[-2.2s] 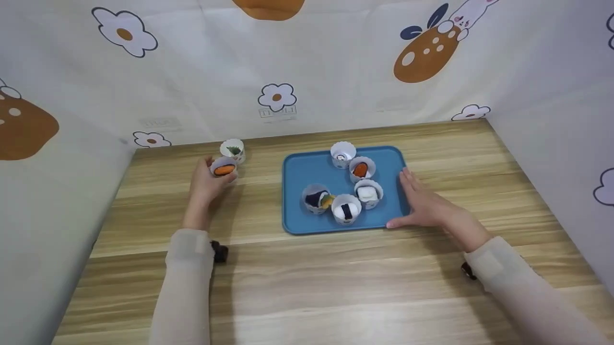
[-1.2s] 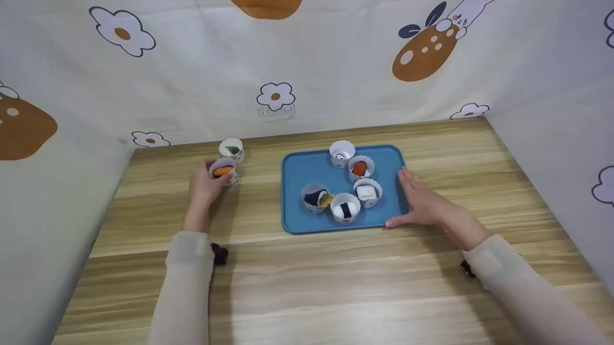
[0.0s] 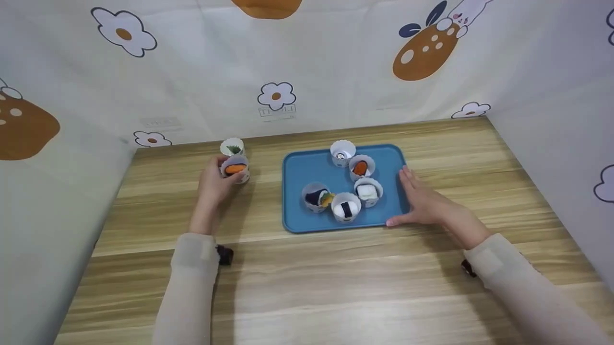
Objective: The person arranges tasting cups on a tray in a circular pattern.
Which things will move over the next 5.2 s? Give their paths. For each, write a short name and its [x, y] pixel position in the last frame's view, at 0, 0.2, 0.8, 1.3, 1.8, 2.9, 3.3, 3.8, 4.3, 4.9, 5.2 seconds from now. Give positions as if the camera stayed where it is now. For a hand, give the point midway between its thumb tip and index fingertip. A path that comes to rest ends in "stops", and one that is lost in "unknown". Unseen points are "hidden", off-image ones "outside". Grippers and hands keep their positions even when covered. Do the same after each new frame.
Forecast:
paper cup with orange sushi: [235, 170] [237, 169] [245, 167] [254, 166] [269, 165] [301, 169] [305, 173] stops
left hand: [231, 167] [233, 167] [241, 165] [251, 163] [266, 163] [299, 167] [303, 172] [302, 174] [301, 169] [293, 166] [289, 166]

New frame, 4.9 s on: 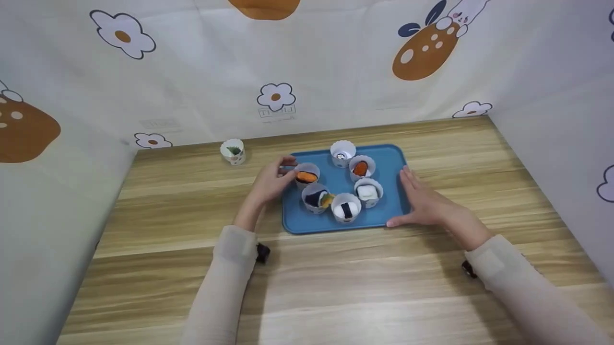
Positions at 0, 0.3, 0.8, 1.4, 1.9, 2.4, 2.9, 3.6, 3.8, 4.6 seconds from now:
left hand: [293, 167] [288, 166] [281, 166] [269, 166] [256, 158] [239, 150] [231, 148] [227, 149] stops

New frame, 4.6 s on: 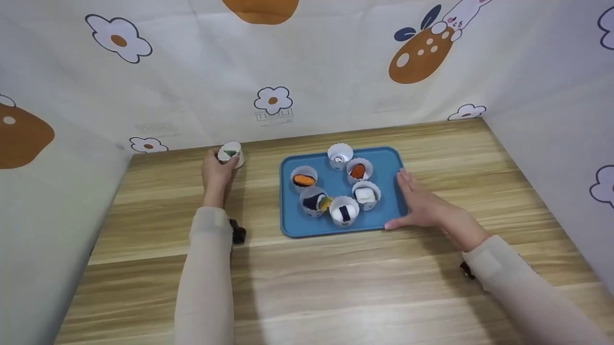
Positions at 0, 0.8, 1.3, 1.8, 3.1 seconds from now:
paper cup with green-topped sushi: [230, 155] [243, 150] [258, 149] [276, 150] [319, 163]
left hand: [224, 156] [237, 151] [253, 152] [271, 152] [304, 157]

